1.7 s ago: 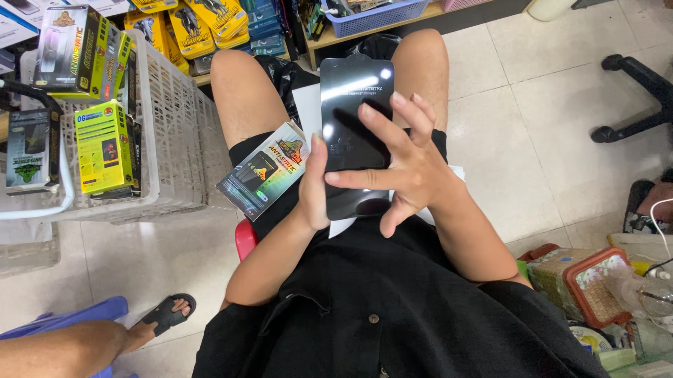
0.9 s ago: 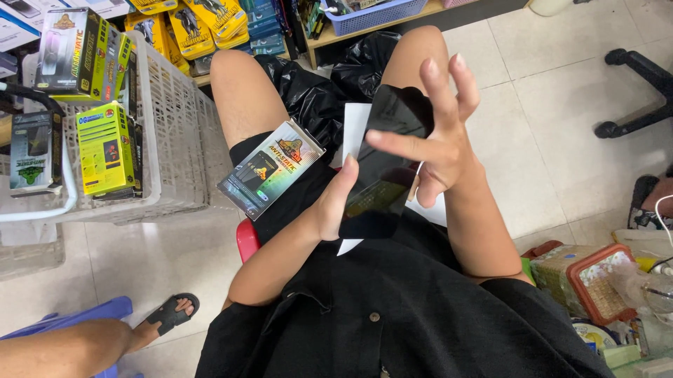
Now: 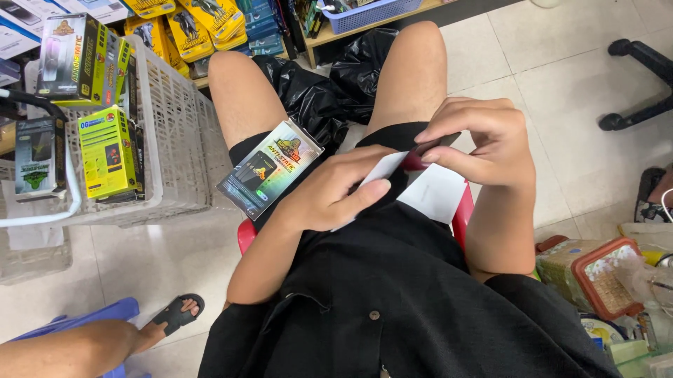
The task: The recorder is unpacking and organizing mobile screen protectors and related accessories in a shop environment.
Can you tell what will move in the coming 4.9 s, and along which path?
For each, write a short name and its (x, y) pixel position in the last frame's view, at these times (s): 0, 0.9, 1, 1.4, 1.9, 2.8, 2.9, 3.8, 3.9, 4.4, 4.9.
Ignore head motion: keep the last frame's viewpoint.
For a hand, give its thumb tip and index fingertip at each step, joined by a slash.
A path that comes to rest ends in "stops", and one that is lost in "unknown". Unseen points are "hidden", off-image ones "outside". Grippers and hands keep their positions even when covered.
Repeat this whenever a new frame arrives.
black screen protector: (412, 162) (496, 112) (483, 123) (475, 121) (456, 124) (405, 126) (398, 129) hidden hidden hidden hidden
white paper sleeve: (376, 181) (369, 157) (370, 161) (365, 157) (359, 157) (360, 151) (360, 152) (378, 158) (395, 148) (417, 105) (401, 113)
holographic screen protector box: (269, 170) (269, 170) (269, 170) (269, 170) (269, 170) (269, 170) (269, 170) (269, 170) (269, 170) (283, 150) (309, 131)
left hand: (388, 189)/(403, 172) (372, 161)/(367, 136) (371, 163)/(366, 138) (365, 161)/(361, 134) (362, 157)/(359, 130) (359, 152)/(356, 135) (359, 152)/(356, 135) (371, 159)/(368, 141) (357, 163)/(353, 133) (309, 168)/(290, 107) (340, 144)/(323, 74)
right hand: (423, 157)/(426, 138) (576, 102)/(593, 93) (572, 107)/(590, 96) (561, 107)/(582, 101) (530, 105)/(559, 94) (451, 123)/(476, 95) (442, 127)/(459, 93) (388, 165)/(381, 119) (410, 147)/(404, 123) (459, 98)/(478, 88) (459, 118)/(488, 111)

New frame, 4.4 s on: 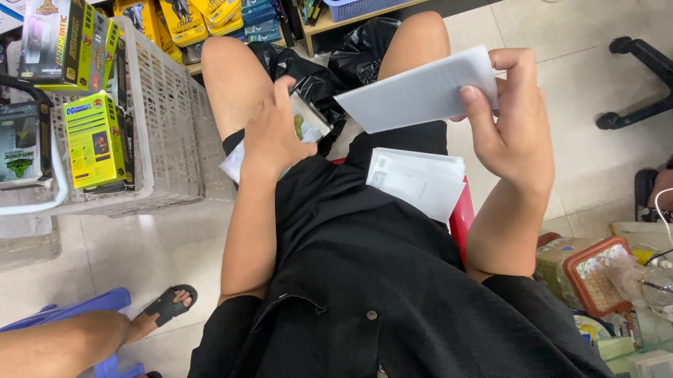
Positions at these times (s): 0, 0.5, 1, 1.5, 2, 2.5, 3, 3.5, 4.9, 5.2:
white paper sleeve: (419, 92) (403, 100) (406, 110) (366, 115) hidden hidden hidden hidden hidden hidden
holographic screen protector box: (279, 136) (307, 115) (293, 110) (312, 118) (290, 159) (282, 176) (269, 193) stops
white paper sleeve: (415, 182) (415, 182) (415, 182) (415, 182) (415, 182) (424, 165) (417, 215) (403, 188) (406, 208) (410, 202)
left hand: (305, 156)/(287, 92) (338, 132)/(322, 57) (331, 136)/(311, 54) (345, 146)/(335, 61) (323, 179)/(319, 92) (318, 200)/(301, 134) (390, 256)/(443, 156) (371, 213)/(409, 156) (384, 229)/(418, 172) (386, 222)/(418, 166)
right hand: (462, 87)/(482, 76) (462, 108)/(493, 100) (463, 110)/(492, 105) (407, 116)/(435, 80) (422, 177)/(428, 128) (437, 160)/(444, 144) (415, 205)/(440, 177) (425, 165)/(433, 157) (436, 184)/(433, 175) (441, 174)/(439, 164)

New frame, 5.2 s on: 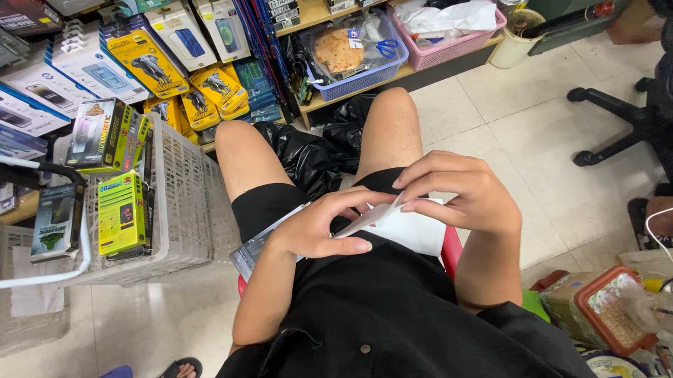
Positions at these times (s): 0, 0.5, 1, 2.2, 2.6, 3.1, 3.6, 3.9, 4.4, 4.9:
white paper sleeve: (370, 217) (373, 223) (352, 201) (330, 185) (283, 169) (268, 173) (268, 177) (287, 178) (275, 199) (341, 182)
white-backed clear screen protector: hidden hidden (504, 171) (365, 192) (323, 163) (315, 162) (319, 156) (337, 165) (347, 180) (475, 167)
left hand: (368, 249)/(391, 200) (365, 253)/(392, 210) (354, 217)/(375, 188) (327, 197)/(392, 185) (281, 165)/(344, 142) (268, 163)/(331, 131) (278, 163)/(333, 137) (304, 168)/(365, 159) (315, 189)/(367, 193) (350, 195)/(355, 183)
right hand: (407, 203)/(404, 194) (409, 224)/(406, 213) (583, 159)/(564, 151) (387, 196)/(390, 124) (327, 296)/(294, 239) (327, 301)/(286, 242) (341, 275)/(296, 203) (374, 221)/(319, 144) (396, 140)/(371, 77) (500, 150)/(519, 128)

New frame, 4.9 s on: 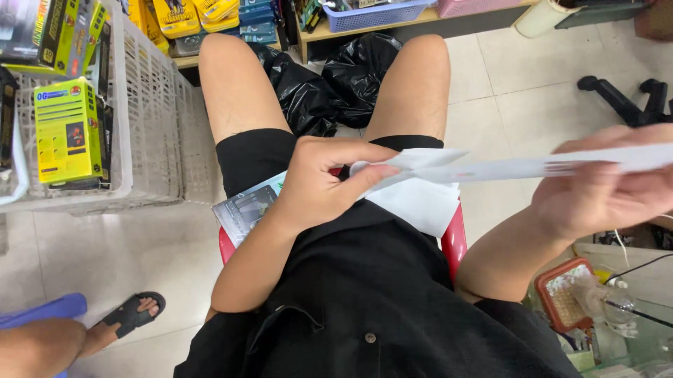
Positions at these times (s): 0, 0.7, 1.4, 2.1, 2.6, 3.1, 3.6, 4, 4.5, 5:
holographic screen protector box: (261, 205) (261, 205) (261, 205) (261, 205) (261, 205) (261, 205) (283, 197) (290, 187) (295, 188) (299, 193)
white paper sleeve: (405, 168) (417, 172) (396, 167) (382, 155) (385, 153) (395, 159) (376, 157) (369, 169) (381, 190) hidden
white-backed clear screen protector: (547, 166) (570, 162) (542, 159) (483, 145) (405, 147) hidden hidden hidden hidden hidden
left hand: (385, 172)/(394, 159) (396, 167)/(405, 158) (404, 172)/(395, 152) (392, 160)/(390, 146) (397, 153)/(392, 136) (370, 187)/(376, 144) (312, 217)/(307, 161) (328, 205)/(305, 140) (335, 206)/(316, 151) (339, 217)/(333, 149)
right hand: (593, 154)/(623, 131) (625, 169)/(631, 154) (591, 156)/outside (529, 139)/(604, 133) (419, 164)/(418, 137) (415, 163)/(420, 142) (415, 160)/(415, 139) (409, 178)/(416, 153) (420, 198)/(421, 163) (410, 195)/(410, 148)

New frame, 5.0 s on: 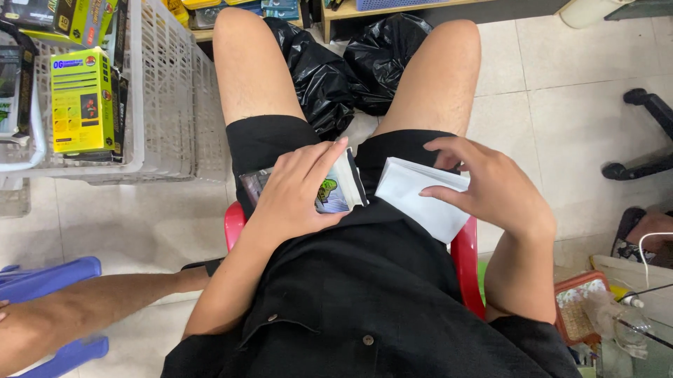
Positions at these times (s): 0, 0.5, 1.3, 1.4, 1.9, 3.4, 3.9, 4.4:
holographic screen protector box: (305, 185) (295, 186) (298, 202) stops
white paper sleeve: (423, 197) (445, 176) (474, 216) (441, 203) (411, 205) (511, 182) (487, 159) (481, 156)
white-backed clear screen protector: hidden hidden hidden hidden hidden (489, 214) (464, 176) (463, 171)
left hand: (346, 212)/(345, 141) (343, 211)/(320, 137) (430, 242)/(478, 193) (413, 226)/(473, 165) (387, 228)/(455, 160) (460, 199)/(507, 191) (437, 150)/(502, 157) (428, 132)/(504, 147)
right hand: (423, 195)/(427, 145) (458, 169)/(463, 154) (472, 197)/(504, 171) (517, 155)/(539, 146) (468, 182)/(500, 164) (564, 169)/(551, 178) (545, 205)/(601, 141) (402, 275)/(395, 236)

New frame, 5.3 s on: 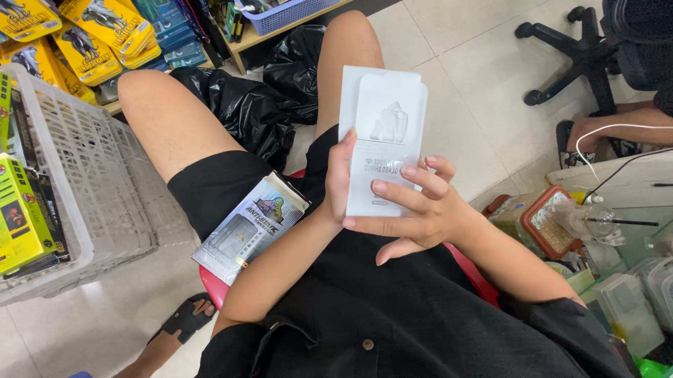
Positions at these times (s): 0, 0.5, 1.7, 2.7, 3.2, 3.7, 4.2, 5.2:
white paper sleeve: (373, 136) (379, 137) (403, 149) (409, 171) (386, 170) (372, 174) (378, 180) (353, 158)
white-backed clear screen protector: (385, 153) (397, 154) (411, 166) (440, 165) (533, 155) (512, 143) (521, 182) (410, 191)
left hand: (346, 130)/(407, 138) (358, 137)/(404, 134) (382, 149)/(429, 159) (395, 179)/(404, 156) (364, 172)/(363, 159) (360, 174)/(352, 154) (360, 180)/(352, 171) (347, 171)/(335, 148)
right hand: (376, 270)/(354, 223) (413, 257)/(373, 178) (446, 211)/(403, 138) (451, 172)/(446, 154) (607, 148)/(594, 137) (540, 132)/(573, 114) (597, 167)/(584, 148) (400, 155)/(403, 161)

